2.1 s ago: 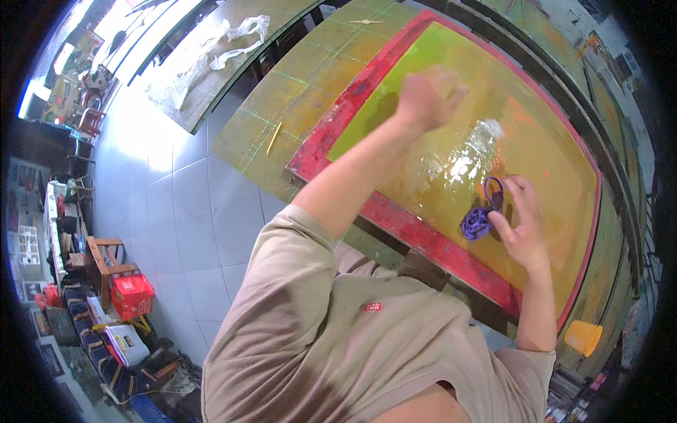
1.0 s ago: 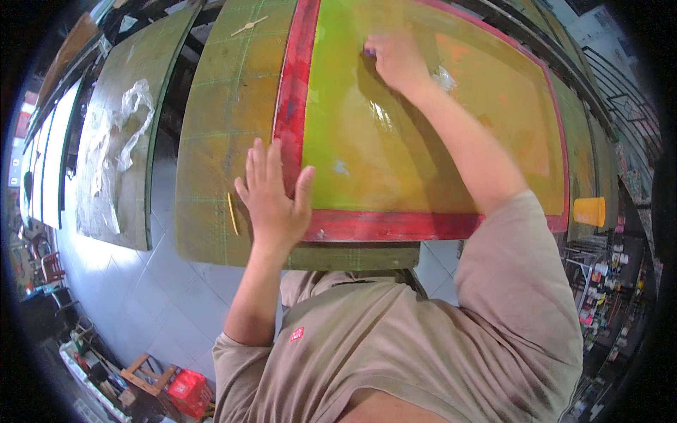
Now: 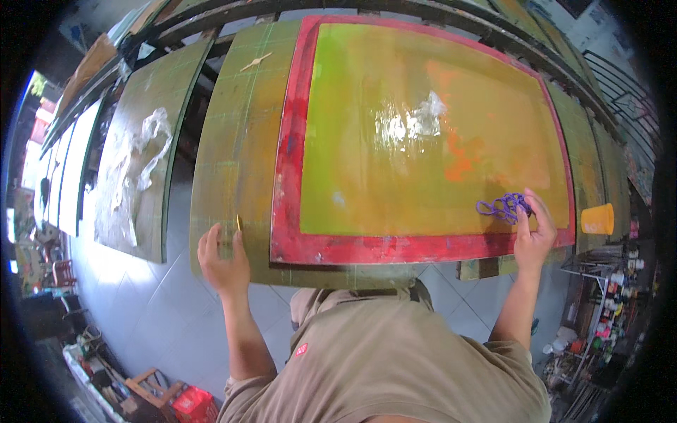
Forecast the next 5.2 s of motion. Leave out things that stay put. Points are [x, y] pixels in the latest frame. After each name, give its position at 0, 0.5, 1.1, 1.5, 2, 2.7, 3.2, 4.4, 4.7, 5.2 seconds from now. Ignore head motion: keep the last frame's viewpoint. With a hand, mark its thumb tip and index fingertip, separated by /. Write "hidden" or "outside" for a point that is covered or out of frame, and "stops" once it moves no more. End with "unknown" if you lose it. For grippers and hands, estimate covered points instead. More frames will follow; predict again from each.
purple cord bundle: [511, 207] [505, 204] [516, 191] stops
thin yellow stick: [239, 225] [231, 229] [498, 194] [463, 114] [442, 141] [445, 139] [440, 139] [425, 135] [420, 133] [438, 135]
clear plastic strip: [427, 114] [427, 114] [427, 114] [413, 116] [429, 111] [439, 103] [441, 102] [437, 102] stops
left hand: [235, 236]/[223, 226] [220, 235]/[217, 231] [483, 185]/[471, 156] [430, 105]/[424, 95] [429, 53]/[427, 57] [441, 53]/[438, 56] [449, 58]/[447, 61] [449, 57]/[446, 58] [447, 56]/[444, 56] [442, 52]/[439, 53]
right hand: [521, 209]/[526, 197] [513, 215]/[519, 203] [488, 212]/[481, 196] [461, 127]/[455, 120] [445, 153]/[444, 151] [448, 150]/[448, 153] [442, 150]/[445, 153] [430, 147]/[427, 139] [426, 145]/[421, 137] [443, 141]/[441, 138]

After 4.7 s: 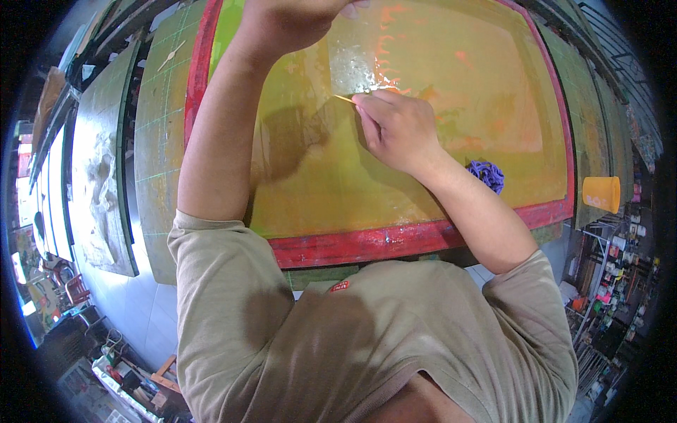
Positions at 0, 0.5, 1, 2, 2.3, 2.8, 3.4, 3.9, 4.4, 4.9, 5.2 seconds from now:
thin yellow stick: [347, 99] [372, 97] [378, 95] [367, 94] [365, 94] [356, 94] [371, 92] [364, 93] [356, 93] [360, 92] [370, 91]
left hand: outside outside outside [375, 4]/outside [380, 1]/outside outside [368, 3]/outside [371, 3]/outside [382, 4]/outside [365, 3]/outside [365, 1]/outside
right hand: [364, 111]/[357, 101] [385, 103]/[381, 99] [383, 106]/[385, 107] [382, 107]/[385, 111] [379, 107]/[380, 108] [375, 109]/[372, 106] [382, 107]/[386, 111] [378, 105]/[373, 99] [370, 108]/[371, 106] [371, 108]/[376, 110] [381, 105]/[387, 111]

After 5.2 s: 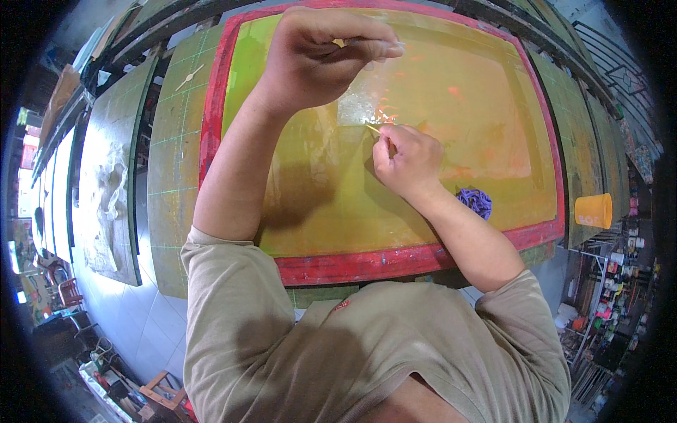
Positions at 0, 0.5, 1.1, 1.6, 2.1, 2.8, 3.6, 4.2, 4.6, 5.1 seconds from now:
purple cord bundle: [474, 204] [474, 204] [474, 204] [474, 204] [474, 204] [474, 204] [415, 216] [183, 276] [171, 252] [172, 254]
thin yellow stick: [374, 129] [369, 128] [359, 128] [352, 127] [352, 127] [511, 165] [511, 183] [511, 183] [511, 183] [506, 161]
clear plastic strip: [362, 94] [362, 94] [361, 95] [359, 96] [360, 89] [333, 68] [334, 98] stops
left hand: [374, 49]/[381, 44] [379, 52]/[384, 45] [381, 52]/[386, 50] [382, 50]/[387, 46] [359, 40]/[364, 34] [310, 14]/[285, 23] [188, 219]/[175, 208] [190, 269]/[183, 246] [181, 255]/[164, 238] [178, 227]/[163, 218]
right hand: [383, 140]/[389, 146] [379, 140]/[377, 137] [370, 141]/[370, 136] [364, 137]/[360, 130] [364, 135]/[358, 128] [508, 164]/[517, 150] [430, 228]/[415, 219] [214, 283]/[200, 254] [475, 209]/[488, 194] [511, 166]/[509, 165]

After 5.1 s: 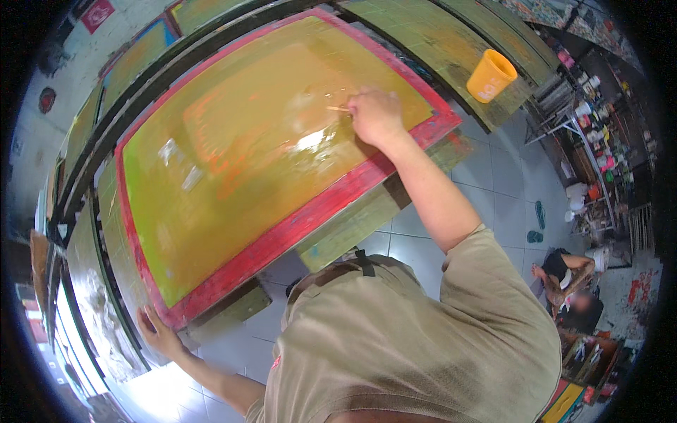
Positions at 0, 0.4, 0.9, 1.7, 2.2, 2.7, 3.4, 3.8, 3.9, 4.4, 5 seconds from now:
thin yellow stick: [340, 109] [447, 53] [440, 65] [440, 65] [440, 65] [440, 65] hidden hidden hidden hidden hidden
clear plastic strip: [180, 165] [180, 165] [180, 165] [180, 165] [180, 165] [216, 186] [213, 198] [188, 238] [194, 229] [209, 216] [220, 200]
red-framed printing screen: [259, 143] [259, 143] [263, 146] [269, 173] [278, 182] [286, 177] [288, 189] stops
left hand: [146, 309]/[138, 309] [152, 311]/[147, 317] [147, 310]/[151, 318] [164, 329]/[174, 333] [179, 329]/[179, 333] [150, 216]/[140, 215] [155, 220]/[139, 219] unknown
right hand: [357, 108]/[358, 109] [451, 65]/[449, 66] [409, 89]/[416, 82] [456, 113]/[461, 108] [455, 106]/[464, 95] [198, 182]/[180, 161] [206, 181]/[198, 180] [202, 221]/[169, 215] [195, 223]/[175, 205] [205, 201]/[202, 205] [227, 217]/[232, 191]

